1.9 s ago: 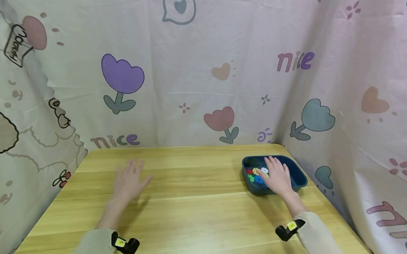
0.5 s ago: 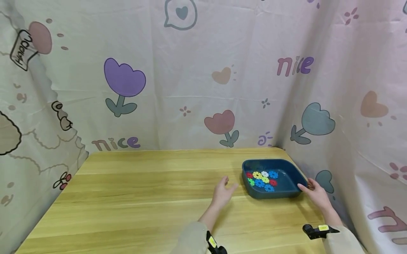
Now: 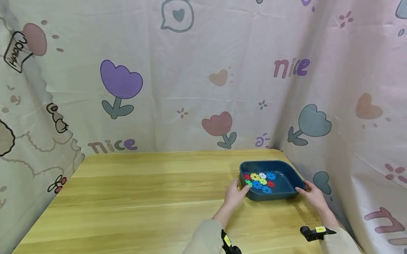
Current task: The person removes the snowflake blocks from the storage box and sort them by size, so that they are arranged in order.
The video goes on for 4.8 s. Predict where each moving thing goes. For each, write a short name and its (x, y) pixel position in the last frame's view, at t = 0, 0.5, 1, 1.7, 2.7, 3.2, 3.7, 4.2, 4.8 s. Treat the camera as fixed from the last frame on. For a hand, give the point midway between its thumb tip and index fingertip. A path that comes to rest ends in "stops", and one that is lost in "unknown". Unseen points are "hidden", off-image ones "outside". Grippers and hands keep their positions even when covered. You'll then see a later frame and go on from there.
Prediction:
dark teal storage box: (272, 180) (267, 182) (258, 183) (247, 184) (217, 190) (204, 197) (194, 203) (187, 205) (181, 208)
large blue snowflake block: (271, 176) (267, 178) (259, 179) (249, 180) (223, 185) (213, 190) (205, 196) (199, 198) (194, 200)
large blue snowflake block: (257, 185) (252, 187) (243, 187) (232, 188) (204, 196) (191, 202) (182, 208) (176, 210) (170, 213)
large yellow snowflake block: (255, 176) (250, 178) (242, 179) (232, 180) (205, 186) (193, 191) (185, 197) (179, 199) (173, 201)
large green snowflake block: (249, 183) (243, 185) (233, 185) (222, 187) (193, 195) (180, 200) (170, 207) (163, 209) (157, 212)
left hand: (241, 183) (238, 183) (226, 183) (214, 185) (182, 194) (165, 200) (154, 207) (146, 210) (138, 213)
right hand: (300, 186) (295, 188) (285, 190) (274, 189) (245, 195) (232, 201) (225, 207) (219, 210) (213, 211)

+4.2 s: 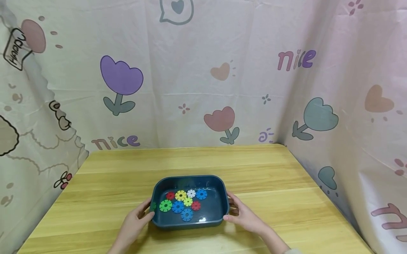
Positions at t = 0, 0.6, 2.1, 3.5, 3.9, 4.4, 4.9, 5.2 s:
dark teal storage box: (189, 202) (184, 204) (181, 205) stops
large blue snowflake block: (202, 194) (196, 196) (194, 197) (193, 198) (195, 192) (212, 182) (229, 193) (229, 204)
large blue snowflake block: (178, 207) (172, 209) stops
large yellow snowflake block: (181, 195) (175, 197) stops
large green snowflake block: (165, 205) (159, 208) stops
right hand: (221, 206) (215, 208) (189, 192) (188, 199) (190, 191) (208, 180) (226, 194) (226, 203)

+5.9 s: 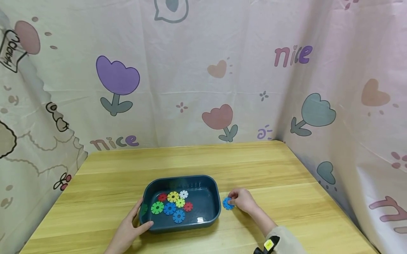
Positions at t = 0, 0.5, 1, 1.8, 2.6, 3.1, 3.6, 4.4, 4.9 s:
large blue snowflake block: (170, 208) (170, 208) (170, 208) (170, 208) (170, 208) (169, 209) (170, 208) (183, 196) (213, 186)
right hand: (225, 204) (228, 197) (222, 181) (180, 187) (164, 207) (164, 211) (165, 208) (180, 194) (212, 184)

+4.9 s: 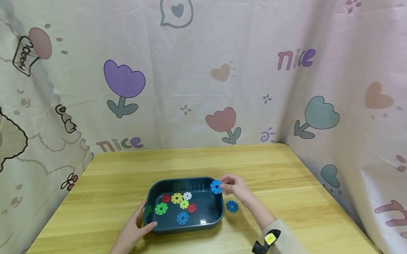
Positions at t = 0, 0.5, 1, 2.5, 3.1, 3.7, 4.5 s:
large blue snowflake block: (216, 187) (242, 195) (243, 204) stops
right hand: (215, 186) (242, 195) (244, 204) (245, 197) (222, 181) (187, 185) (171, 194)

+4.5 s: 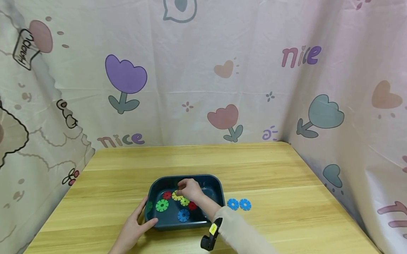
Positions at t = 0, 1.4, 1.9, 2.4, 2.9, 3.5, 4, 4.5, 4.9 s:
large yellow snowflake block: (177, 195) (178, 197) (183, 192) (201, 182) (228, 182) (253, 193) (258, 203) stops
right hand: (172, 192) (174, 196) (178, 191) (198, 180) (226, 180) (251, 191) (256, 202) stops

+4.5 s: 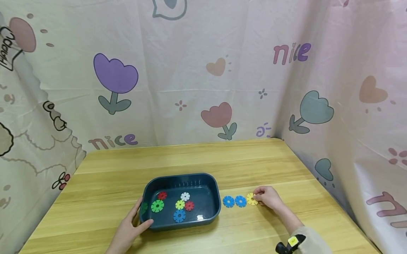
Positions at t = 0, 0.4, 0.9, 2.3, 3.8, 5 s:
large green snowflake block: (157, 206) (157, 206) (157, 206) (157, 206) (157, 206) (164, 201)
right hand: (251, 198) (252, 198) (249, 186) (174, 182) (152, 208) (159, 200)

